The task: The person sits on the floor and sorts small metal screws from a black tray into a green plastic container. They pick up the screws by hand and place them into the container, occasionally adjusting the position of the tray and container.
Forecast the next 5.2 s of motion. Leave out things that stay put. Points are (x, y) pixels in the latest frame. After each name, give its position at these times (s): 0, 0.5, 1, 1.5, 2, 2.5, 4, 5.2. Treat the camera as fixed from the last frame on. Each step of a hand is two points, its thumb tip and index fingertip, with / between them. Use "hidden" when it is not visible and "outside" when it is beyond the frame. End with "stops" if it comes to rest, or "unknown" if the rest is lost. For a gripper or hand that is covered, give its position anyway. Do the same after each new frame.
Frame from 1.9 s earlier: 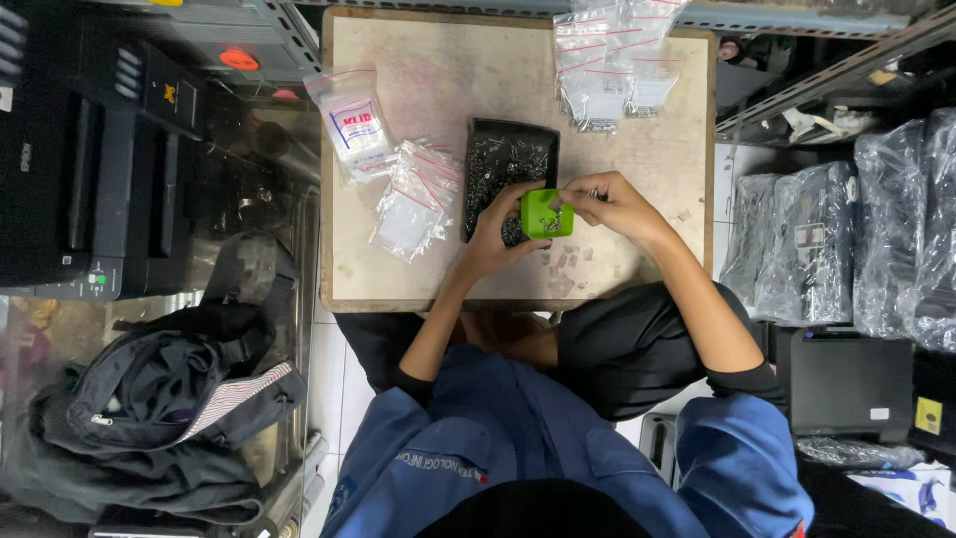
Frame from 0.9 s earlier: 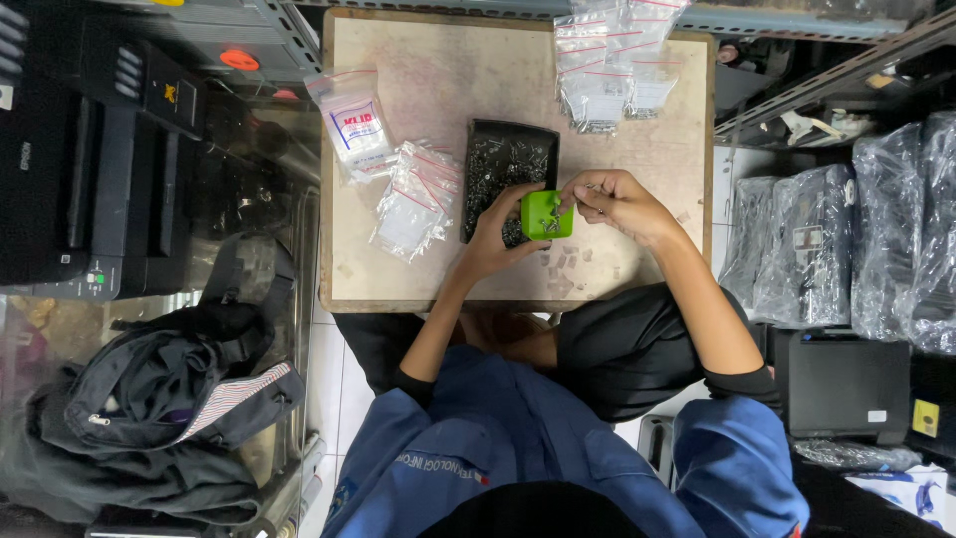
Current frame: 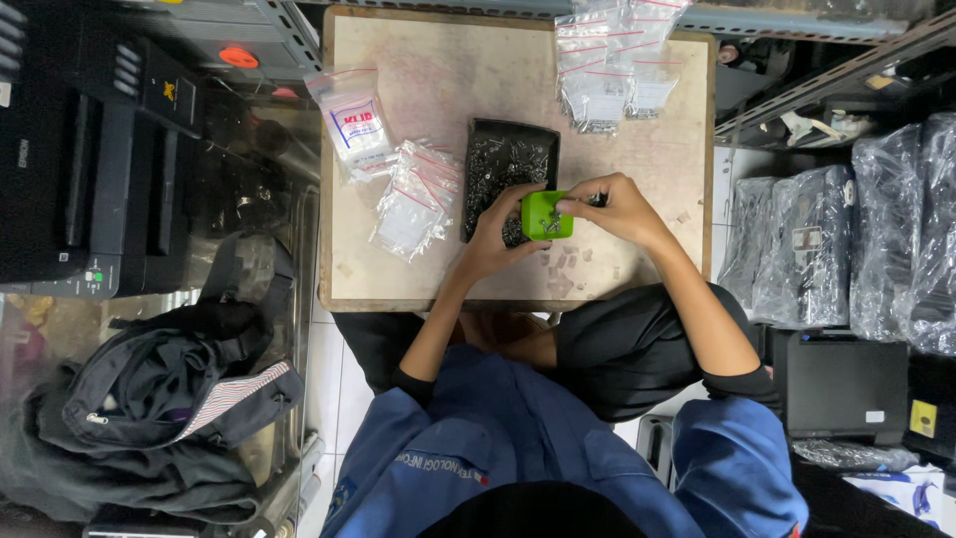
green plastic container: (547, 215) (546, 215) (546, 215) (545, 216) (546, 216) (545, 216) (544, 217) (508, 180)
left hand: (549, 239)/(542, 183) (548, 240)/(541, 183) (549, 241)/(542, 182) (549, 240)/(542, 183) (550, 241)/(541, 182) (548, 240)/(540, 183) (548, 242)/(541, 185) (523, 203)/(479, 163)
right hand: (555, 204)/(562, 205) (572, 185)/(562, 202) (573, 188)/(555, 185) (565, 186)/(576, 217) (564, 187)/(583, 226) (552, 191)/(565, 220) (553, 209)/(551, 193) (536, 218)/(532, 205)

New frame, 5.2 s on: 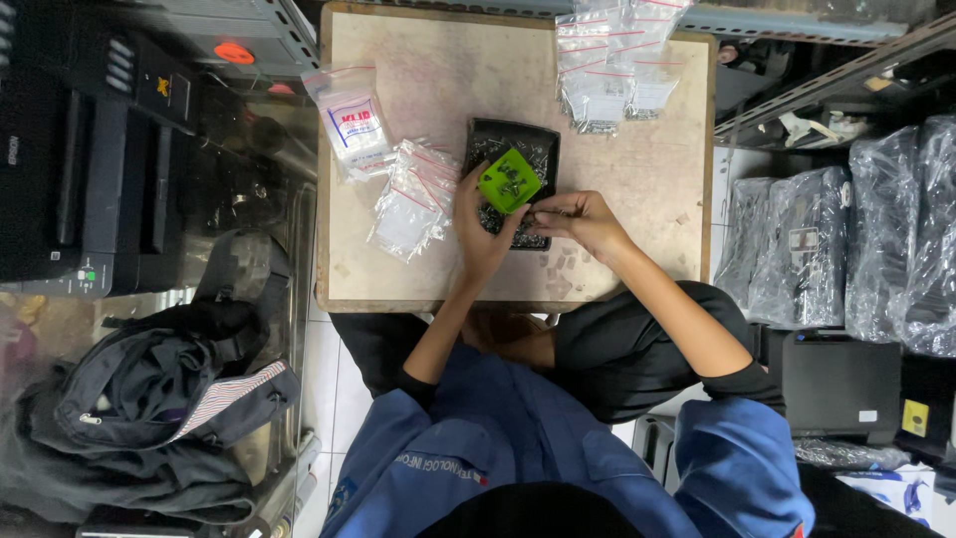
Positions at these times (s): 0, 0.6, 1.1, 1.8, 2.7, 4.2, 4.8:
green plastic container: (509, 181) (535, 202) (538, 209) (538, 208) (536, 210) (519, 187) (542, 218)
left hand: (524, 204)/(480, 163) (545, 227)/(520, 172) (545, 232)/(529, 178) (546, 234)/(531, 178) (545, 234)/(531, 179) (532, 211)/(499, 162) (546, 243)/(539, 184)
right hand: (537, 219)/(532, 206) (562, 180)/(560, 184) (566, 177)/(561, 180) (558, 187)/(558, 194) (561, 186)/(550, 196) (578, 192)/(565, 171) (569, 177)/(558, 187)

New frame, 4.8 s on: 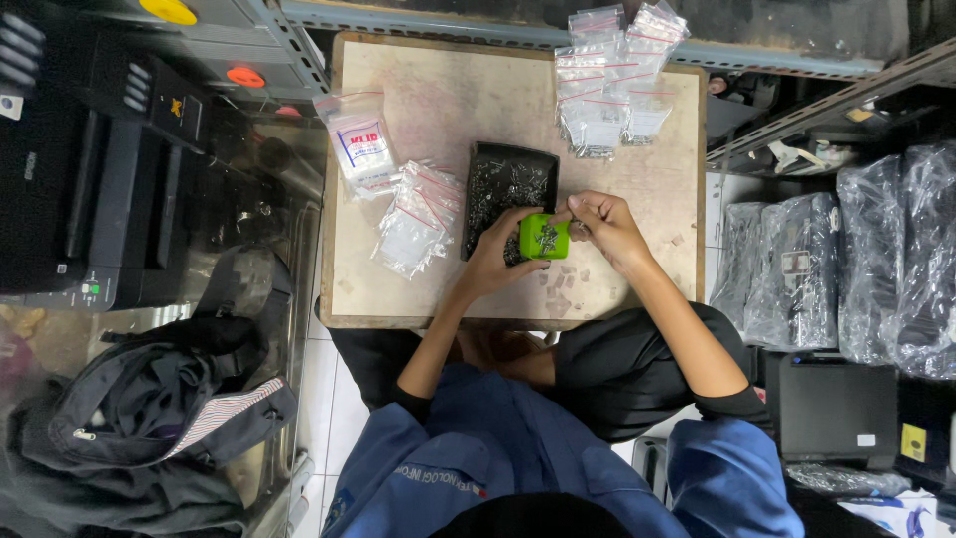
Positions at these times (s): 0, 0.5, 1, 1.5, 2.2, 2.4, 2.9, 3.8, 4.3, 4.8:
right hand: (569, 198)/(558, 207) (568, 199)/(553, 204) (561, 201)/(549, 213) (558, 205)/(546, 215) (554, 223)/(544, 224) (550, 237)/(543, 217) (565, 229)/(543, 223) (544, 230)/(555, 228) (576, 234)/(547, 223) (562, 220)/(553, 207)

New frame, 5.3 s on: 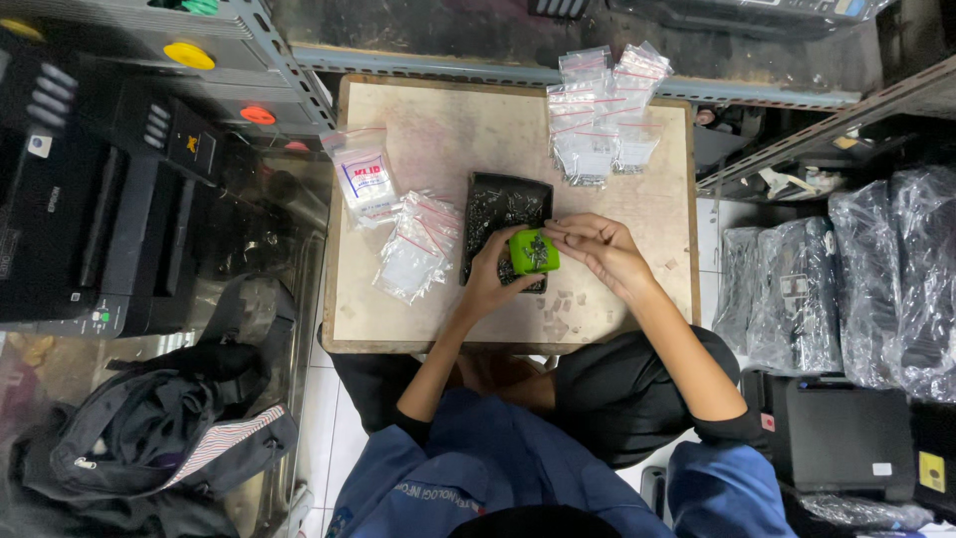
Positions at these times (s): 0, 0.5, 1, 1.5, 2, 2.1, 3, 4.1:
green plastic container: (533, 251) (534, 257) (534, 257) (520, 244) (495, 274) (508, 278) (526, 261) (544, 236)
small clear zip bag: hidden hidden hidden hidden hidden hidden (418, 256) (508, 257)
left hand: (542, 273)/(525, 224) (543, 280)/(532, 227) (544, 280)/(534, 227) (530, 270)/(508, 224) (502, 298)/(479, 247) (512, 301)/(491, 248) (446, 268)/(394, 227) (541, 268)/(503, 217)
right hand: (568, 242)/(557, 222) (554, 247)/(550, 234) (555, 248)/(548, 233) (577, 222)/(562, 219) (522, 308)/(513, 229) (517, 310)/(507, 247) (534, 287)/(524, 237) (547, 256)/(545, 226)

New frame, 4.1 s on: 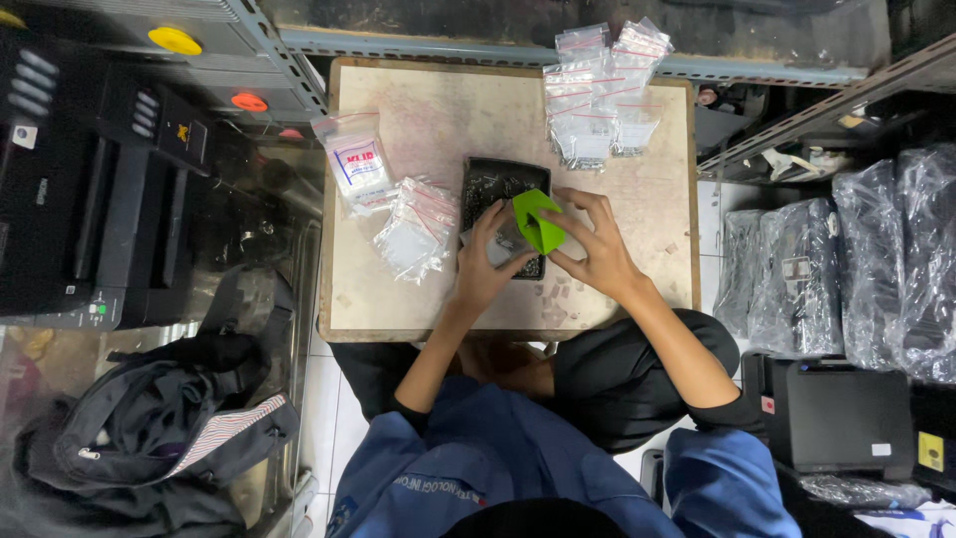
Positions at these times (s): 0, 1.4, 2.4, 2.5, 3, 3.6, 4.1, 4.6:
green plastic container: (539, 220) (528, 199) stops
small clear zip bag: (503, 242) (517, 243) (516, 250) (515, 250) (520, 258) (528, 259) (597, 221) (644, 161)
left hand: (538, 253)/(498, 201) (520, 239)/(528, 228) (502, 245)/(503, 239) (502, 246)/(506, 246) (521, 252)/(522, 254) (524, 254)/(518, 261) (496, 238)/(508, 232) (509, 239)/(511, 228)
right hand: (543, 241)/(539, 210) (532, 236)/(541, 217) (536, 245)/(533, 237) (532, 246)/(530, 239) (526, 255)/(524, 254) (533, 257)/(555, 260) (622, 202)/(626, 206) (679, 146)/(678, 146)

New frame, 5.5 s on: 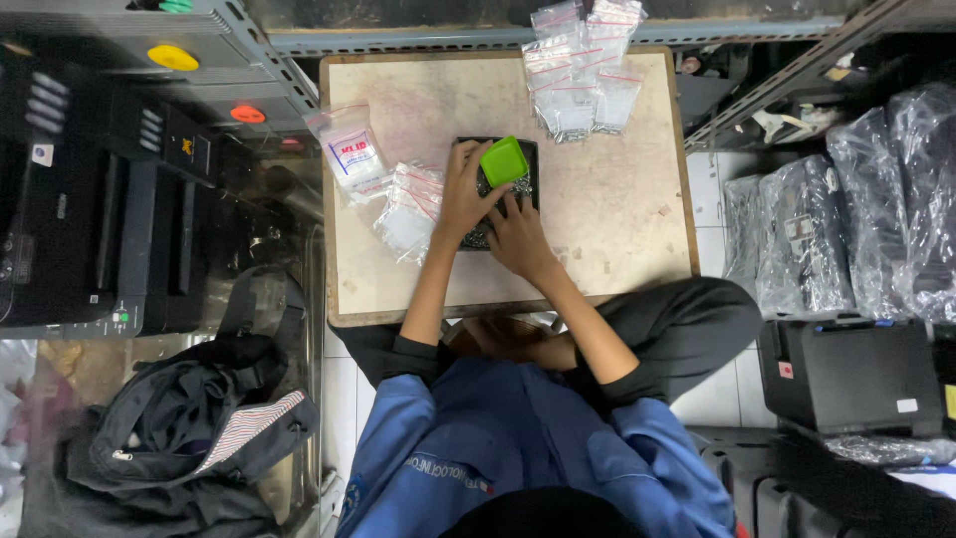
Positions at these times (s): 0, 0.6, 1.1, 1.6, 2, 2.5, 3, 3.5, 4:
green plastic container: (503, 161) (485, 146) (476, 156) (471, 154) (468, 156) (488, 170) (489, 181) stops
left hand: (512, 182)/(492, 141) (496, 164)/(467, 129) (486, 175)/(449, 149) (482, 173)/(446, 148) (483, 174)/(442, 150) (501, 187)/(466, 147) (501, 191)/(474, 154) stops
right hand: (487, 229)/(487, 203) (493, 185)/(495, 213) (513, 159)/(521, 182) (510, 182)/(503, 182) (519, 181)/(507, 175) (531, 190)/(546, 219) (544, 188)/(556, 216) (544, 184)/(553, 212) (515, 181)/(521, 209)

